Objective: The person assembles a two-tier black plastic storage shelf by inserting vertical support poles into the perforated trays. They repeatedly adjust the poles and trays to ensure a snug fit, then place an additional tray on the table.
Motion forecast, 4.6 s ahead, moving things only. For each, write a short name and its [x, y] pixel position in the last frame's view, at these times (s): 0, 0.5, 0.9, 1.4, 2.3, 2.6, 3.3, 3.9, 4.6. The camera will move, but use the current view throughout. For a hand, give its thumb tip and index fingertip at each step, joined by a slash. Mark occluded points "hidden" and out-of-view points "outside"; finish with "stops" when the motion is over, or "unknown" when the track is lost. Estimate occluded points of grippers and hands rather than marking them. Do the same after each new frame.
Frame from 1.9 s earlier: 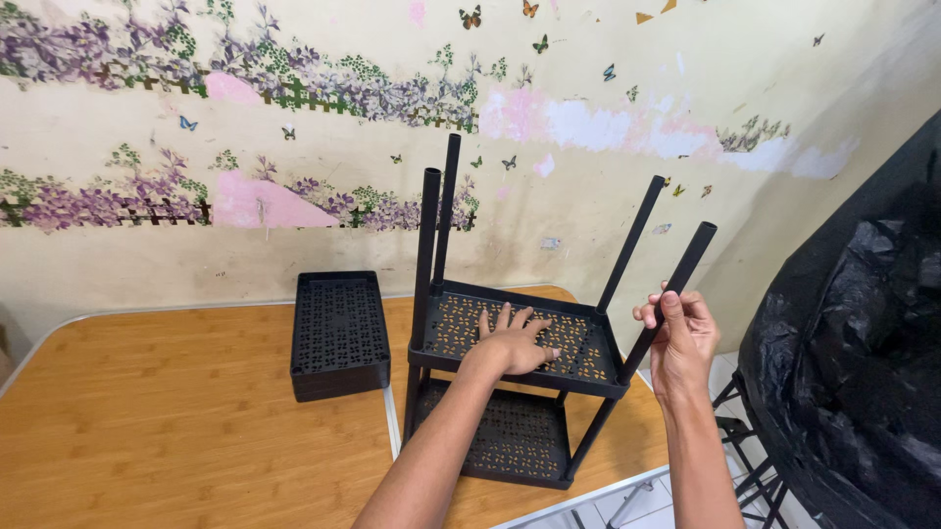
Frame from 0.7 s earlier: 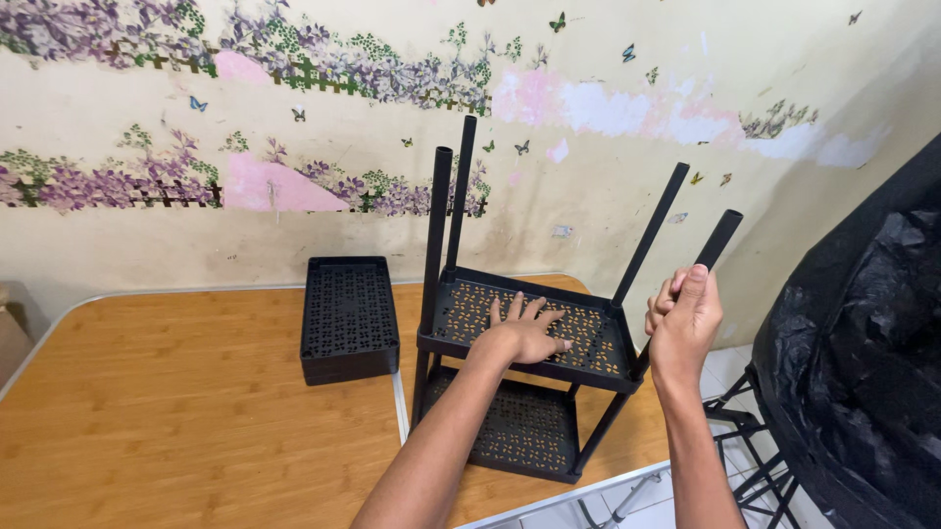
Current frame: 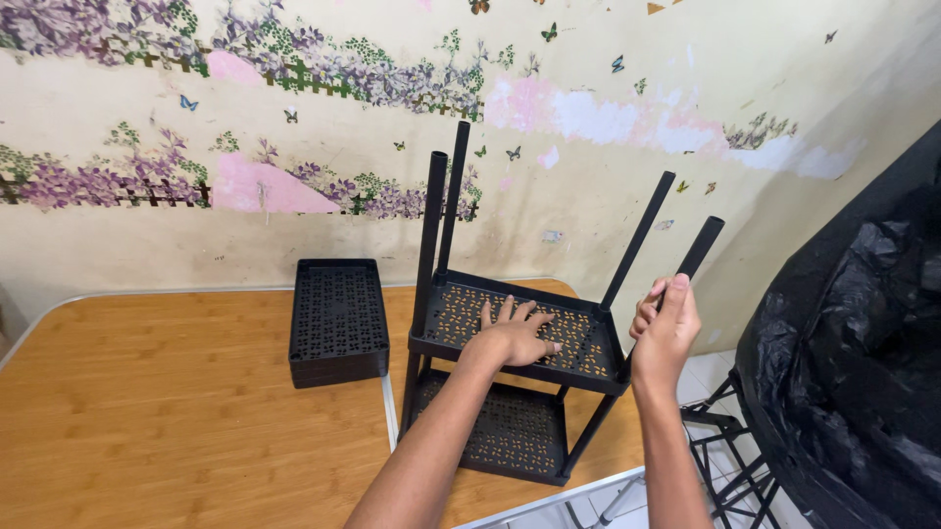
right hand: [685, 278]/[654, 298] [646, 304]/[628, 328] [640, 306]/[627, 351] [634, 308]/[638, 355] [643, 306]/[660, 326] [652, 305]/[640, 330] [681, 289]/[648, 334] [680, 296]/[664, 305] [687, 276]/[689, 283]

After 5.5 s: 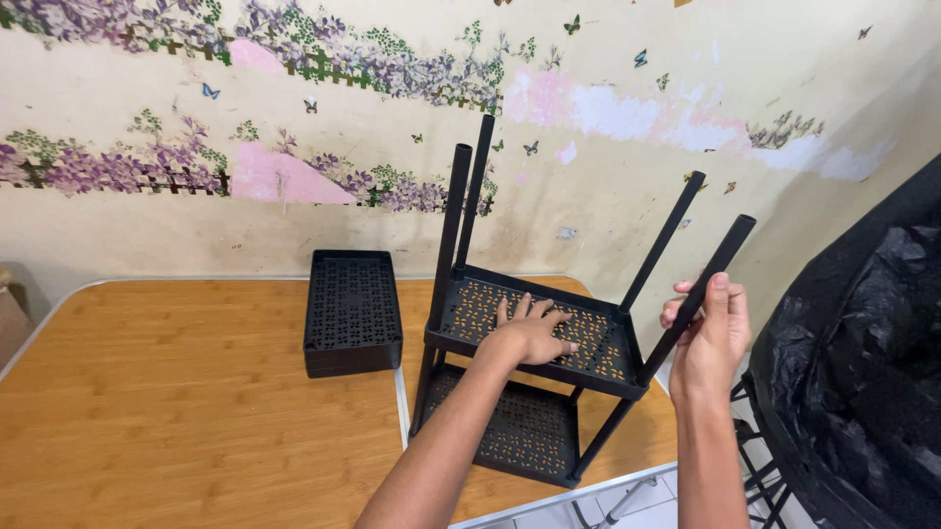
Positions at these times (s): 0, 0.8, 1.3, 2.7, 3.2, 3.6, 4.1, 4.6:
black plastic two-tier shelf: [529, 354] [530, 356] [529, 358] [530, 358] [534, 360] [531, 361] [555, 352] [542, 342]
black plastic support pole: [694, 300] [703, 302] [697, 302] [698, 303] [709, 313] [693, 316] [693, 316] [562, 287]
left hand: [578, 345]/[567, 314] [578, 347]/[570, 315] [578, 347]/[570, 316] [578, 347]/[569, 316] [565, 335]/[555, 316] [561, 322]/[550, 328] [571, 345]/[565, 343] [578, 270]/[597, 288]
right hand: [725, 280]/[706, 296] [705, 286]/[704, 289] [713, 288]/[703, 293] [710, 299]/[666, 300] [736, 303]/[687, 335] [650, 329]/[624, 342] [659, 368]/[645, 366] [576, 370]/[588, 368]

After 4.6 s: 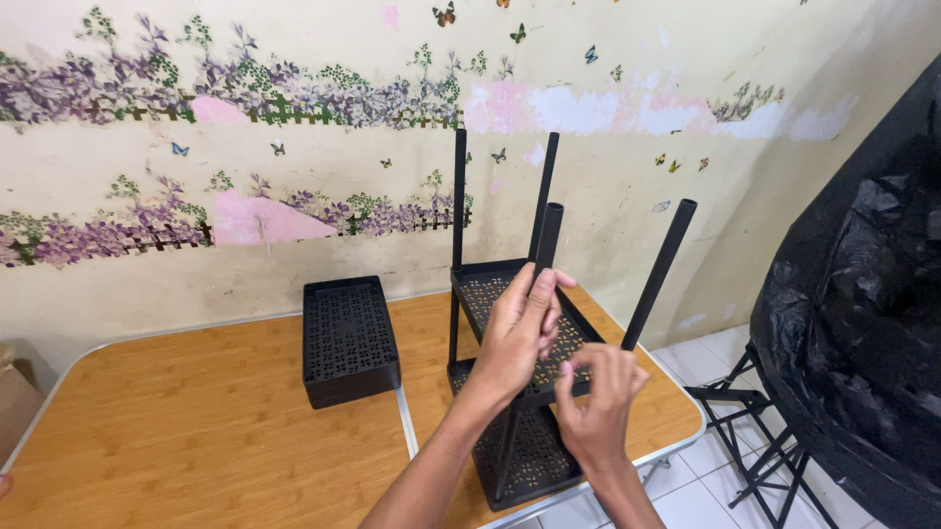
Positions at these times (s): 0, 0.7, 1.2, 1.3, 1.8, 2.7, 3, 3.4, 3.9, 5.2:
black plastic two-tier shelf: [526, 350] [514, 347] [511, 345] [513, 344] [513, 341] [513, 331] stops
black plastic support pole: [538, 294] [483, 270] [482, 276] [481, 276] [475, 269] [477, 253] stops
black plastic support pole: [657, 276] [609, 274] [610, 279] [613, 280] [604, 275] [596, 267] stops
left hand: [547, 276]/[570, 291] [492, 251]/[504, 265] [478, 335]/[486, 312] [480, 337]/[483, 312] [478, 344]/[485, 311] [481, 318]/[483, 297] [487, 320]/[481, 300] [483, 318]/[475, 293] [480, 318]/[482, 295] [482, 331]/[485, 306]
right hand: [566, 372]/[576, 368] [579, 301]/[567, 330] [580, 305]/[567, 334] [583, 308]/[569, 335] [578, 302]/[566, 330] [574, 290]/[561, 306] [573, 291]/[561, 309] [571, 292]/[557, 307] [572, 296]/[558, 312] [572, 298]/[557, 319]

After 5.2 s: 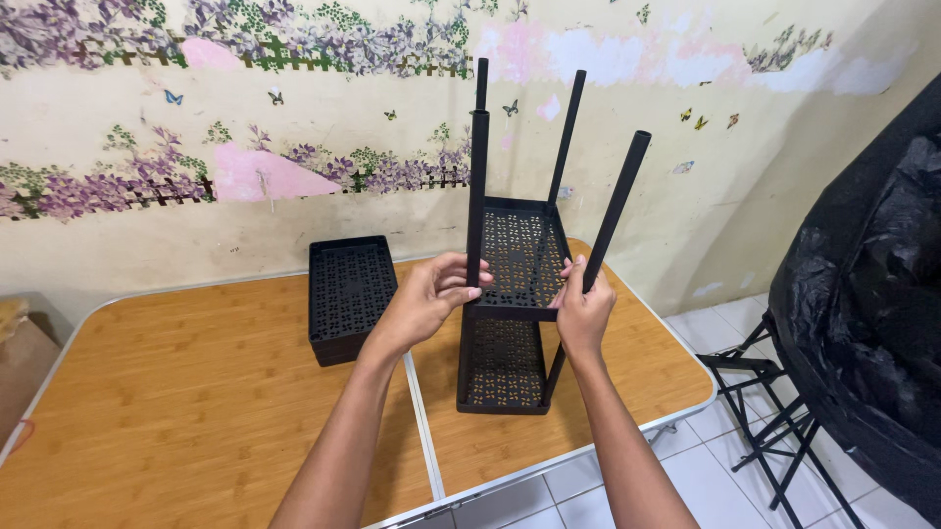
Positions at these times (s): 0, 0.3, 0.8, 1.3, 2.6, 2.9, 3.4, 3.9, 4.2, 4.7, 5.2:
black plastic support pole: [476, 206] [478, 209] [474, 211] [474, 209] [412, 202] [390, 238] [366, 284] [362, 285] [368, 287] [382, 285] [387, 284]
black plastic support pole: [609, 220] [607, 223] [606, 223] [605, 224] [609, 222] [615, 228] [526, 246] stops
left hand: [481, 292]/[486, 266] [490, 298]/[470, 272] [485, 298]/[472, 278] [487, 295]/[487, 265] [458, 263]/[456, 255] [433, 295]/[425, 283] [397, 328]/[379, 310] [371, 328]/[355, 311] [377, 310]/[360, 300] [380, 308]/[379, 300] [391, 308]/[384, 293]
right hand: [579, 259]/[562, 281] [577, 261]/[561, 283] [579, 260]/[563, 278] [576, 263]/[563, 279] [581, 262]/[566, 278] [584, 266]/[586, 271] [477, 306]/[477, 290] [389, 337]/[384, 309] [384, 338]/[390, 309] [380, 335]/[395, 306] [380, 349]/[383, 320]

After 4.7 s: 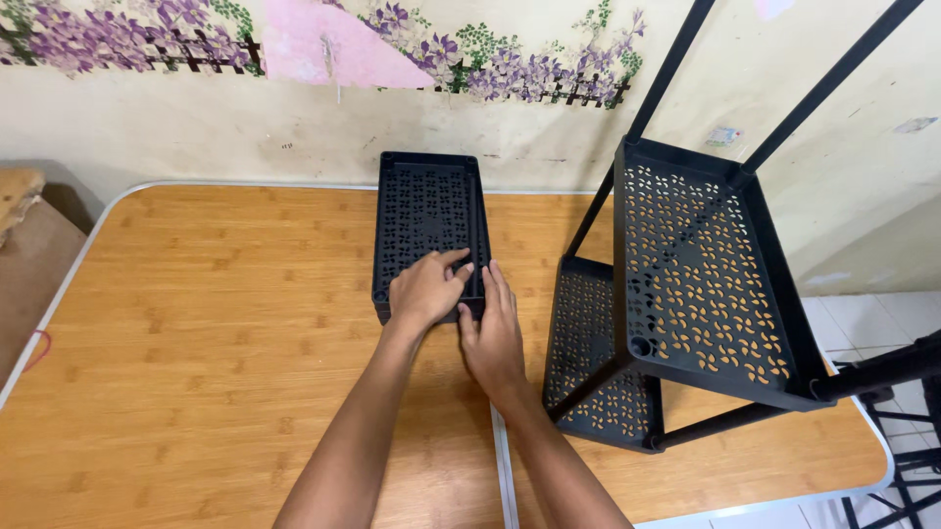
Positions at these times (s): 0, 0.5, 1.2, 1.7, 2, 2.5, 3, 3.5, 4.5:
black plastic two-tier shelf: [688, 294] [688, 294] [688, 294] [685, 305] [674, 309] [683, 313] [674, 311] [702, 332] [745, 355]
black plastic support pole: [890, 367] [890, 367] [890, 367] outside outside hidden hidden hidden hidden
left hand: [469, 268]/[466, 252] [479, 267]/[470, 240] [590, 230]/[596, 222] [715, 323]/[689, 295] [722, 329]/[693, 278] [742, 345]/[709, 310] [730, 354]/[718, 316] [682, 328]/[704, 323] [806, 224]/[827, 257]
right hand: [464, 305]/[488, 268] [475, 348]/[484, 305] [706, 423]/[723, 403] [937, 360]/[935, 312] outside/[890, 335] [932, 331]/[848, 354] [873, 323]/[813, 321] [777, 433]/[786, 402] [697, 395]/[710, 306]

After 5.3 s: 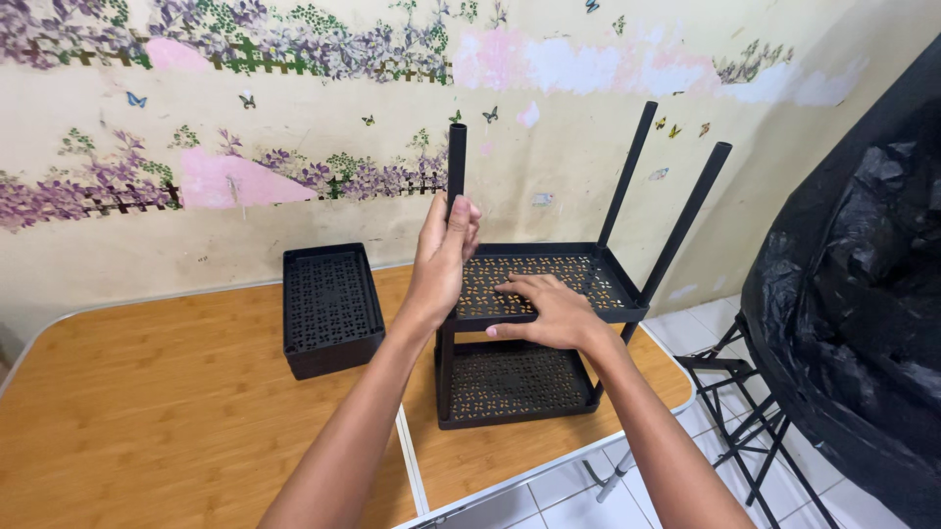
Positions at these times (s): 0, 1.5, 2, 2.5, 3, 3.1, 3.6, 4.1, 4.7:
left hand: [462, 195]/[478, 213] [462, 283]/[459, 256] [459, 292]/[465, 266] [465, 286]/[468, 259] [460, 288]/[454, 260] [462, 287]/[452, 257] [459, 297]/[460, 263] [458, 282]/[468, 253] [459, 283]/[466, 249]

